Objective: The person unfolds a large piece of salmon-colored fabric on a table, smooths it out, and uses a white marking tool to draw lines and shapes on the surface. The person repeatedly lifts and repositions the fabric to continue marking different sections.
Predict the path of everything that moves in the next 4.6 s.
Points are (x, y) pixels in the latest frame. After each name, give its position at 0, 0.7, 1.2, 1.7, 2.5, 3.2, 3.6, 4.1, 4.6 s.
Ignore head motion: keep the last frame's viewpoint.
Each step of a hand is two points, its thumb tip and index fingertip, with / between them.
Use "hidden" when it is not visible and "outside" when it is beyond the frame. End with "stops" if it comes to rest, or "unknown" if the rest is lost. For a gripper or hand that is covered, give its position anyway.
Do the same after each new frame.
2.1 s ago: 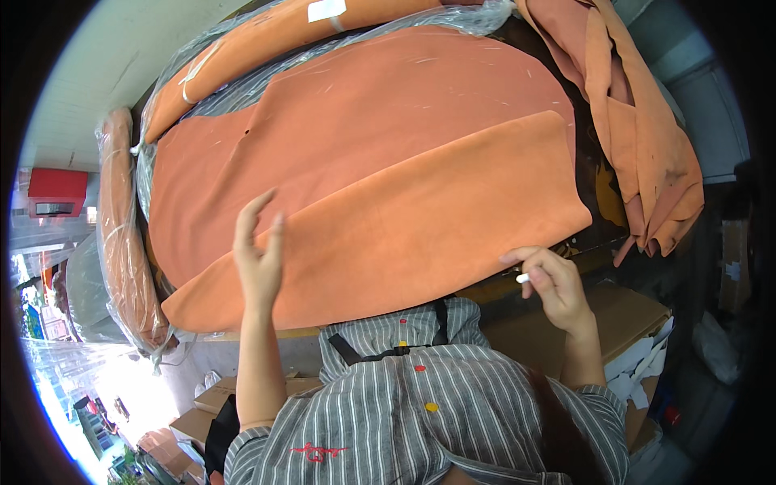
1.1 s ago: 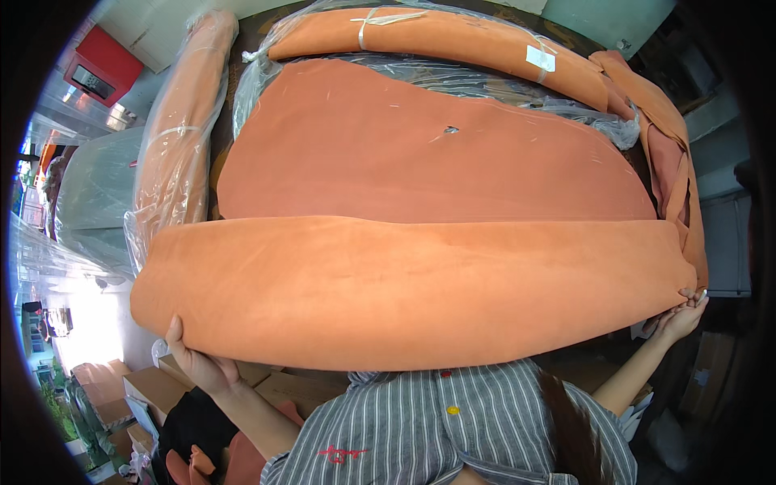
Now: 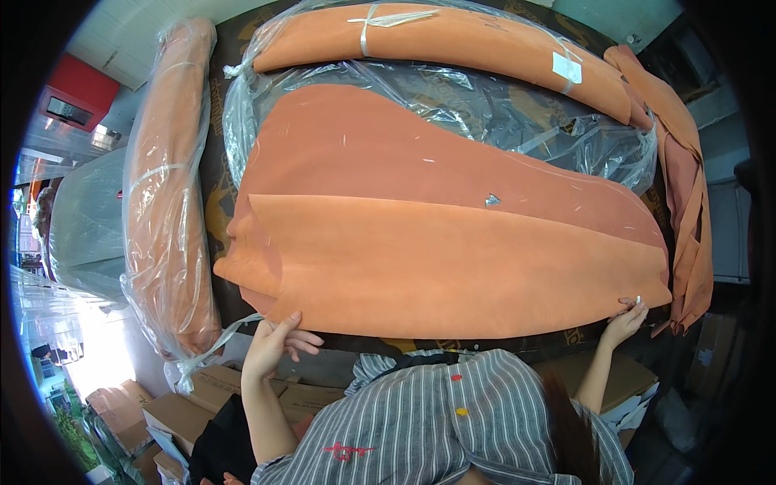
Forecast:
salmon leather sheet with a small hole: (430, 230) (419, 151) (494, 153) (643, 341) (571, 431) outside stops
white chalk stick: (638, 301) (674, 179) (614, 194) (678, 386) outside (584, 430) (608, 412) hidden hidden
crumpled orange leather pile: (679, 182) (679, 182) (679, 182) (679, 182) (679, 182) (679, 182) (677, 216) (703, 234) (701, 257)
left hand: (295, 308)/(310, 323) (286, 131)/(307, 120) (318, 152)/(342, 164) (493, 68)/(504, 68) (607, 423)/(601, 413) (666, 343)/(663, 338) (698, 286)/(697, 274) (708, 279)/(705, 269) (504, 433)/(491, 421)
right hand: (643, 302)/(633, 300) (681, 186)/(670, 178) (624, 200)/(620, 195) (683, 396)/(672, 390) outside (585, 433)/(585, 429) (610, 415)/(611, 411) (679, 360)/(676, 361) (708, 253)/(704, 245)

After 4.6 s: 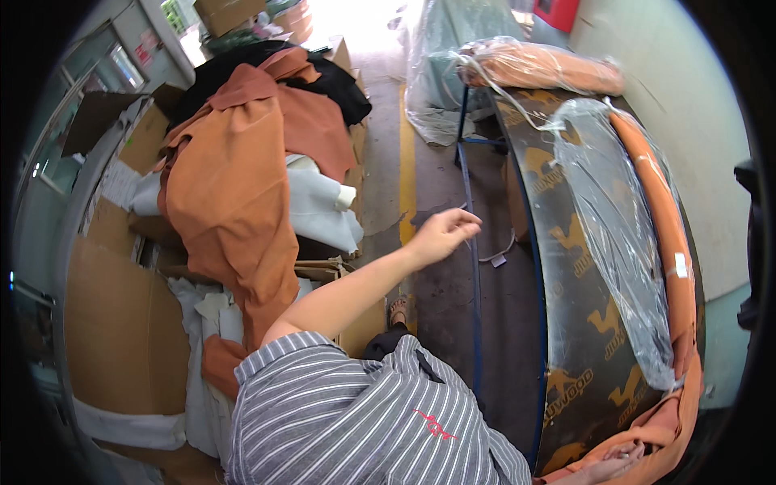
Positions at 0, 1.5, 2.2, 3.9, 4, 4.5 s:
large salmon leather sheet: (236, 200) (270, 187) (407, 210) (561, 140) (580, 158) (616, 200)
left hand: (473, 228)/(477, 223) (305, 180)/(307, 175) (313, 136)/(326, 143) unknown
right hand: (641, 450)/(643, 443) (291, 151)/(294, 148) (515, 114)/(518, 78) unknown

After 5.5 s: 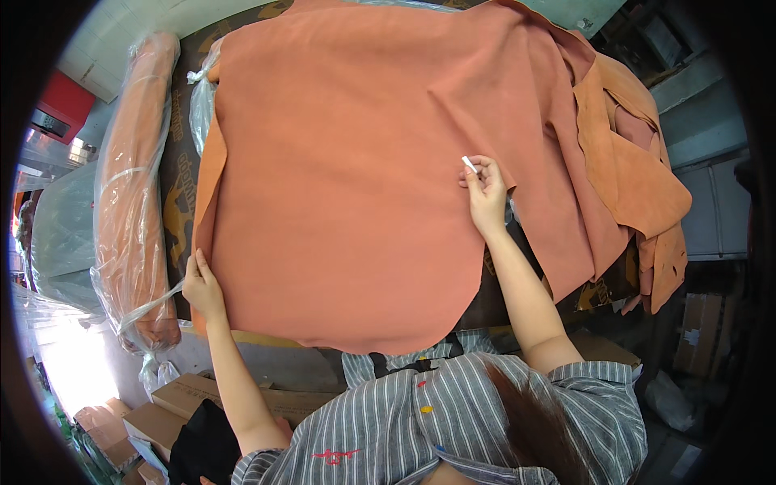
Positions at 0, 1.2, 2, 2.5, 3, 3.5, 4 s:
large salmon leather sheet: (388, 182) (313, 186) (332, 170) (323, 168) (333, 164) (335, 179) (333, 189)
white chalk stick: (469, 165) (295, 226) (255, 143) (210, 180) (239, 99) (392, 130) (429, 80)
left hand: (199, 251)/(201, 255) (201, 276)/(199, 277) (201, 283)/(199, 287) (200, 281)/(199, 286) (201, 286)/(201, 291) (198, 275)/(194, 277) (203, 179)/(201, 175)
right hand: (470, 167)/(470, 158) (295, 220)/(292, 213) (256, 143)/(260, 142) (213, 176)/(214, 173) (238, 102)/(241, 99) (389, 129)/(394, 130) (431, 79)/(432, 80)

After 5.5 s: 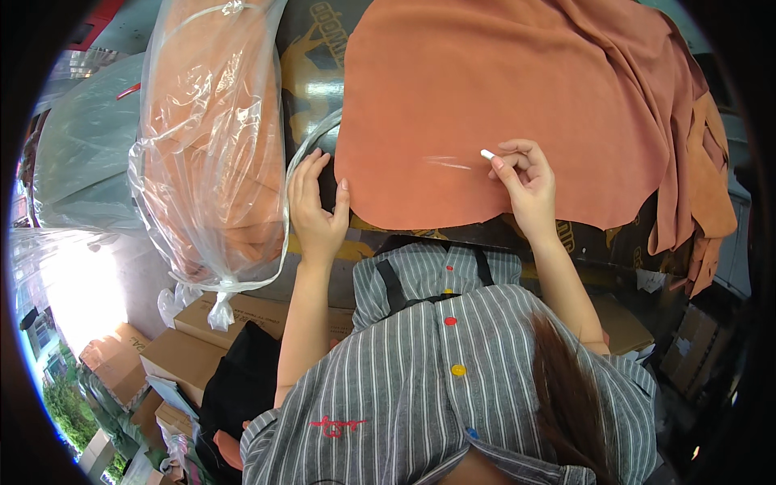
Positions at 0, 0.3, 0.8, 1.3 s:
white chalk stick: (489, 155) (408, 223) (483, 197) (540, 165)
left hand: (345, 183)/(327, 160) (367, 212)/(333, 191) (362, 216)/(331, 189) (356, 190)/(331, 191)
right hand: (492, 163)/(493, 166) (413, 228)/(420, 222) (482, 204)/(492, 206) (543, 165)/(544, 164)

